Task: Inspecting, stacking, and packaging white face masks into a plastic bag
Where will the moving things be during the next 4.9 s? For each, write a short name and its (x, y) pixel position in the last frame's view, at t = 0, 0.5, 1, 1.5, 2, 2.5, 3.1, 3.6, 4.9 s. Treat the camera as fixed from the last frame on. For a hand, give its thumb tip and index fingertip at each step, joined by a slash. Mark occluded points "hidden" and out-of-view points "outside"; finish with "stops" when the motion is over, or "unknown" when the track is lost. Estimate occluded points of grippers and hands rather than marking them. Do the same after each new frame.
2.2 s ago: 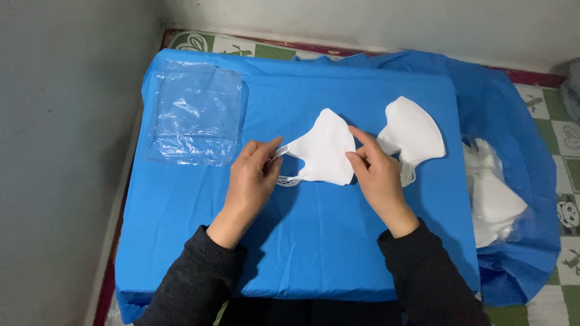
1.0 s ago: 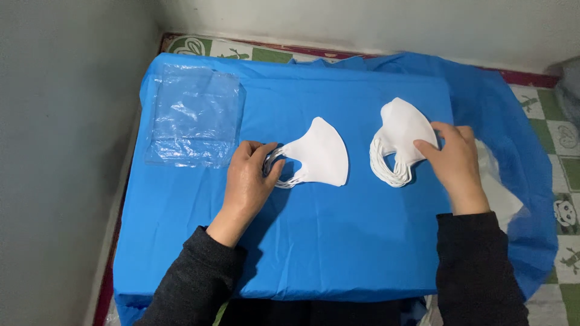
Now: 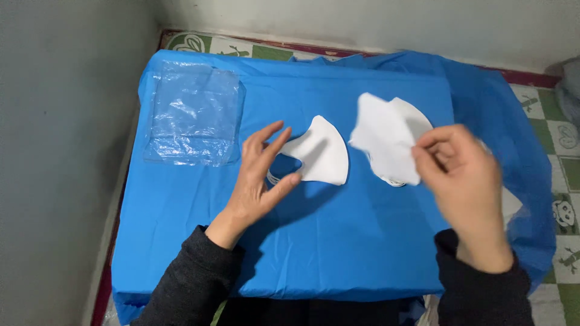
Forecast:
white face mask: (385, 138) (328, 148) (321, 151) (321, 154) (321, 154) (321, 154) hidden hidden hidden
white face mask: (415, 116) (415, 116) (415, 116) (415, 116) (408, 133) (408, 134) (337, 158) (322, 152) (321, 154)
left hand: (298, 177)/(290, 133) (287, 166)/(283, 131) (273, 163)/(279, 144) (281, 162)/(278, 144) (280, 160)/(277, 140) (281, 161)/(278, 141) (304, 185)/(297, 136) (276, 160)/(281, 140) (279, 163)/(278, 148)
right hand: (414, 153)/(418, 146) (356, 157)/(357, 135) (348, 160)/(338, 148) (400, 144)/(398, 134) (421, 143)/(434, 128) (437, 136)/(437, 136) (375, 173)/(379, 140) (352, 160)/(346, 143) (420, 143)/(431, 136)

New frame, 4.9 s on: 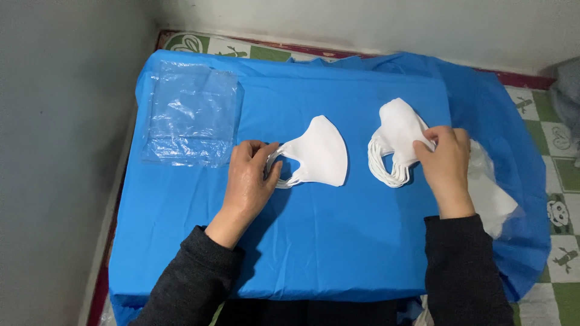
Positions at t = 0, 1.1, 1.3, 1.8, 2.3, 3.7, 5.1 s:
white face mask: (402, 132) (322, 148) (321, 150) (317, 152) (314, 148) (314, 148) hidden
white face mask: hidden (404, 133) (404, 133) (404, 133) (404, 133) (358, 155) (320, 154)
left hand: (277, 163)/(276, 148) (283, 164)/(279, 130) (277, 160)/(280, 134) (271, 167)/(277, 144) (283, 165)/(278, 143) (301, 180)/(288, 131) (282, 162)/(277, 142)
right hand: (417, 143)/(428, 136) (355, 161)/(346, 138) (348, 161)/(345, 139) (341, 159)/(338, 141) (413, 142)/(427, 127) (391, 162)/(391, 174) (397, 142)/(402, 126)

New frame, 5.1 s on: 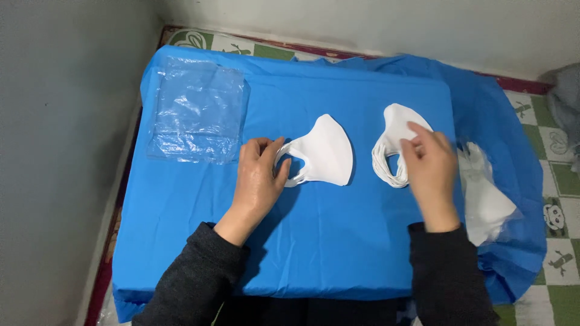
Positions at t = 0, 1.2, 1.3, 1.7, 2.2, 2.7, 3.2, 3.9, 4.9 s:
white face mask: (402, 129) (405, 133) (404, 136) (403, 137) (350, 151) (332, 151) (325, 156) stops
left hand: (286, 161)/(281, 141) (286, 159)/(283, 142) (287, 159)/(283, 141) (288, 160)/(284, 138) (313, 184)/(299, 130) (283, 156)/(284, 130) (280, 156)/(283, 136) (281, 160)/(285, 137) (287, 160)/(283, 134)
right hand: (400, 143)/(406, 127) (414, 146)/(426, 133) (414, 145)/(424, 133) (415, 145)/(421, 141) (356, 168)/(367, 137) (353, 158)/(347, 143) (345, 161)/(340, 146) (357, 155)/(354, 138) (414, 144)/(423, 138)

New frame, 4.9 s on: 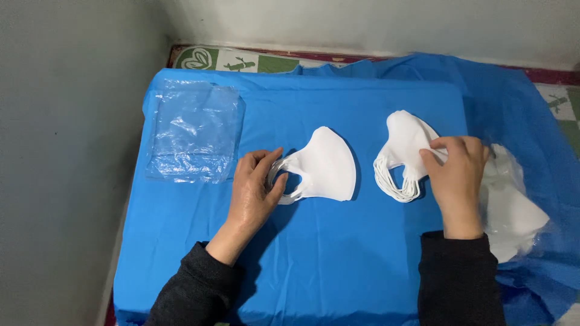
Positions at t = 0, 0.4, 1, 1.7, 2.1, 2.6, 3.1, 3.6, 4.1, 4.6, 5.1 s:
white face mask: (411, 144) (396, 148) (332, 164) (325, 167) (327, 167) (327, 167) (327, 167) hidden hidden hidden hidden
white face mask: hidden hidden (416, 147) (416, 147) (416, 147) (411, 147) (400, 148) (347, 161) (326, 165) stops
left hand: (285, 175)/(280, 149) (295, 183)/(286, 147) (283, 173)/(275, 141) (278, 176)/(280, 155) (285, 175)/(277, 150) (284, 175)/(277, 150) (289, 178)/(285, 153) (309, 205)/(294, 151) (276, 174)/(278, 151) (282, 177)/(277, 155) (285, 176)/(278, 152)
right hand: (425, 152)/(434, 146) (408, 168)/(416, 135) (355, 173)/(346, 153) (343, 172)/(346, 155) (437, 152)/(449, 136) (430, 154)/(439, 147) (419, 159)/(426, 149) (369, 174)/(365, 163) (349, 173)/(341, 158) (385, 159)/(382, 148) (430, 157)/(440, 148)

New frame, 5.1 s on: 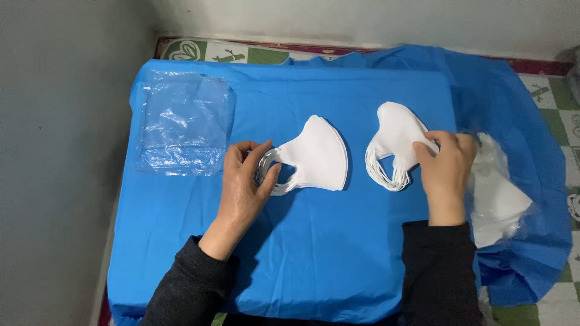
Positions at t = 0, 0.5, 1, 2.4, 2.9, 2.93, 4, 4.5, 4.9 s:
white face mask: (401, 135) (396, 136) (330, 150) (317, 156) (317, 156) (317, 156) hidden hidden hidden
white face mask: hidden hidden (405, 135) (399, 134) (391, 140) (386, 144) (318, 155) stops
left hand: (277, 166)/(270, 142) (287, 171)/(281, 144) (287, 174)/(278, 137) (277, 162)/(271, 143) (281, 166)/(278, 146) (282, 166)/(280, 146) (268, 161)/(269, 138) (272, 166)/(273, 145) (278, 167)/(273, 145)
right hand: (419, 145)/(428, 137) (416, 153)/(417, 123) (360, 163)/(352, 144) (413, 144)/(425, 137) (409, 148)/(416, 147) (406, 149)/(414, 148) (345, 159)/(336, 143) (348, 154)/(347, 140) (414, 143)/(430, 130)

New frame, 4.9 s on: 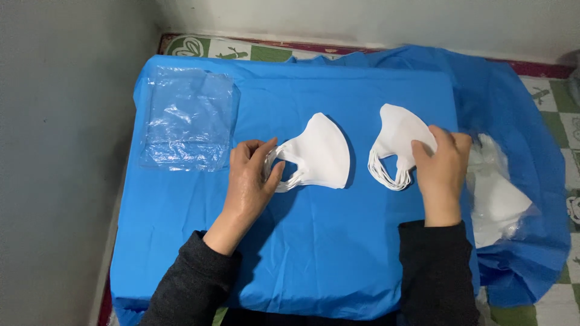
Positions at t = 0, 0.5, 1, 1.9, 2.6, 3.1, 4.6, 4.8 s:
white face mask: (402, 135) (399, 134) (377, 140) (322, 151) stops
left hand: (280, 164)/(275, 142) (281, 163)/(281, 142) (297, 173)/(292, 142) (272, 159)/(277, 138) (279, 163)/(274, 142) stops
right hand: (416, 142)/(432, 129) (415, 144)/(427, 139) (402, 151)/(398, 134) (337, 165)/(341, 144) (412, 140)/(416, 131) (420, 145)/(431, 139) (426, 143)/(431, 137) (427, 144)/(431, 135)

